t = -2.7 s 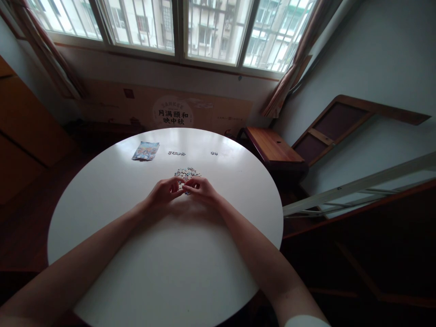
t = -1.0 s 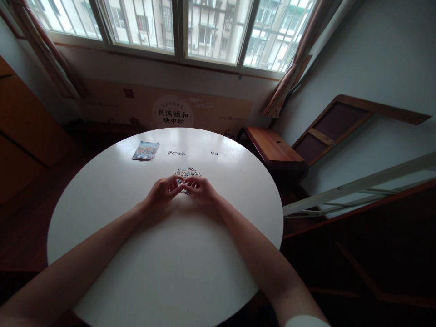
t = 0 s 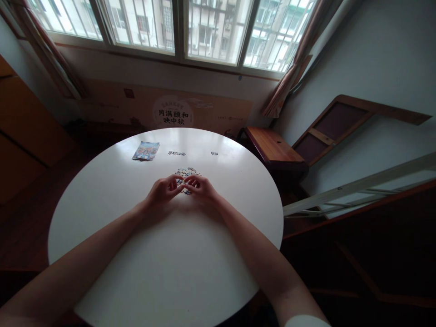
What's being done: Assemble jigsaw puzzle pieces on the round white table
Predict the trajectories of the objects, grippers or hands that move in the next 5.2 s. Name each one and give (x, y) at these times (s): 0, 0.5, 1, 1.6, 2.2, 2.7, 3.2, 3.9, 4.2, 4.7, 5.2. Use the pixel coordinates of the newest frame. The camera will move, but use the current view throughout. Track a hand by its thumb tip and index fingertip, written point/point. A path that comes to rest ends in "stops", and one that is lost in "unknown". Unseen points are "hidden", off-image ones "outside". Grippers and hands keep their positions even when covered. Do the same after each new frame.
small jigsaw puzzle piece: (184, 183) (184, 183) (184, 183) (184, 183) (184, 183) (184, 183) (185, 183) (213, 170) (213, 172) (212, 166) (214, 154)
right hand: (183, 187)/(184, 183) (183, 185)/(184, 183) (184, 186)/(184, 182) (184, 186)/(184, 182) (183, 187)/(185, 184) (183, 187)/(185, 184) (183, 185)/(185, 182) (216, 173)/(215, 171) (217, 174)/(214, 171) (204, 172)/(208, 167) (200, 159)/(207, 154)

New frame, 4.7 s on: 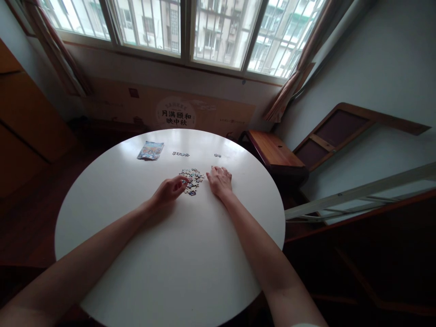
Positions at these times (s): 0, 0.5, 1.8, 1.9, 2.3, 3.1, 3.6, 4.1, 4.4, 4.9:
small jigsaw puzzle piece: (216, 168) (218, 156) stops
small jigsaw puzzle piece: hidden hidden hidden hidden (203, 179) (204, 179) (202, 177) (195, 178) (191, 180) (190, 181)
right hand: (208, 174)/(211, 169) (204, 160)/(210, 156) (210, 158)/(212, 153) (214, 159)/(214, 155) (208, 175)/(205, 172) (207, 179)/(207, 180) (202, 176)/(201, 177) (197, 177)/(195, 179) (194, 178)/(192, 181) (192, 179)/(191, 182)

